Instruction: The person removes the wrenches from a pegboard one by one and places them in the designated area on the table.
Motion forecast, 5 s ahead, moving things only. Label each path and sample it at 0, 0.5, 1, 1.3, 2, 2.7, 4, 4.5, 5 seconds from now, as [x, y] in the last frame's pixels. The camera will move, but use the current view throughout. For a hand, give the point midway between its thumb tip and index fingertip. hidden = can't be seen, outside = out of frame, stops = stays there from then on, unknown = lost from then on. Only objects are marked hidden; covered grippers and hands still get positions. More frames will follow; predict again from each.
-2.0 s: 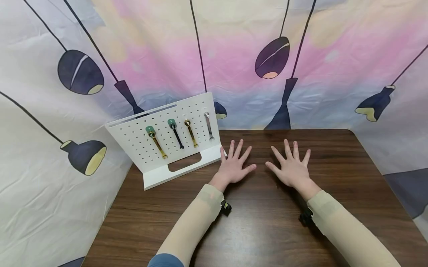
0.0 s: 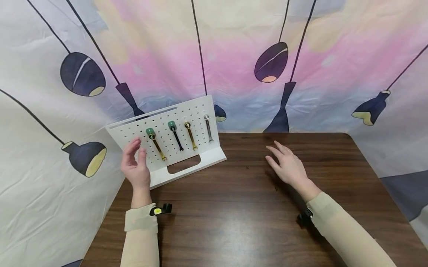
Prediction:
left hand: [136, 144] [115, 147] [112, 149] [115, 149] stops
right hand: [263, 153] [256, 152] [252, 153] [249, 151] [230, 149] [212, 135] [203, 129] [200, 130] [202, 134]

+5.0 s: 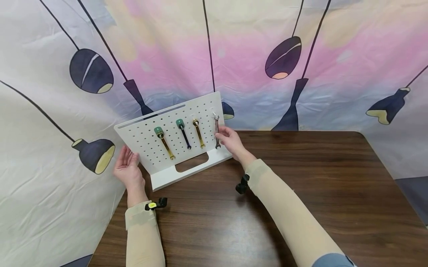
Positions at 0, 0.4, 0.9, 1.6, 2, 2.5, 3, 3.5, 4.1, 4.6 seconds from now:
silver combination wrench: [217, 132] [217, 135] [219, 137] [220, 137] [221, 137] [222, 137] [225, 139] [244, 146] [266, 150] [274, 150]
right hand: [210, 132] [210, 135] [213, 138] [214, 138] [215, 138] [215, 137] [219, 139] [239, 147] [261, 151] [269, 150]

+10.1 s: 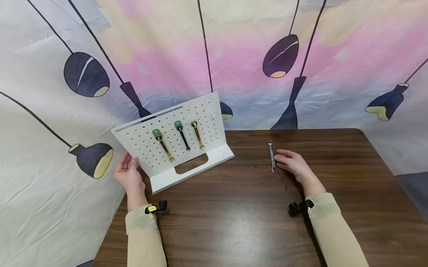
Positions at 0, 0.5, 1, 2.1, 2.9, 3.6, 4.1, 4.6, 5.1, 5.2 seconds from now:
gold combination wrench: [198, 135] [198, 135] [198, 135] [198, 135] [198, 135] [198, 135] [197, 135] [197, 138] [198, 143] [198, 144]
right hand: [272, 154] [274, 154] [268, 152] [213, 146] [197, 137] [193, 136] [192, 137] [192, 142] [192, 147] [192, 148]

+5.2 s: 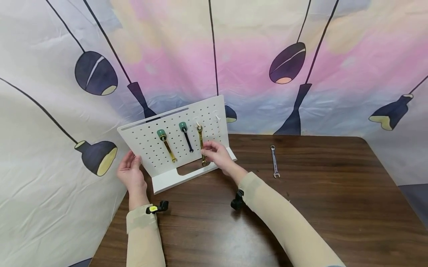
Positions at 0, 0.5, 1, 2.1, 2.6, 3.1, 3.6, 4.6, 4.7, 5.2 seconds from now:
gold combination wrench: [202, 145] [203, 148] [205, 146] [209, 148] [231, 151] [256, 154] [276, 156] [288, 158] stops
right hand: [196, 149] [196, 150] [199, 149] [203, 151] [225, 153] [250, 156] [270, 158] [282, 160] stops

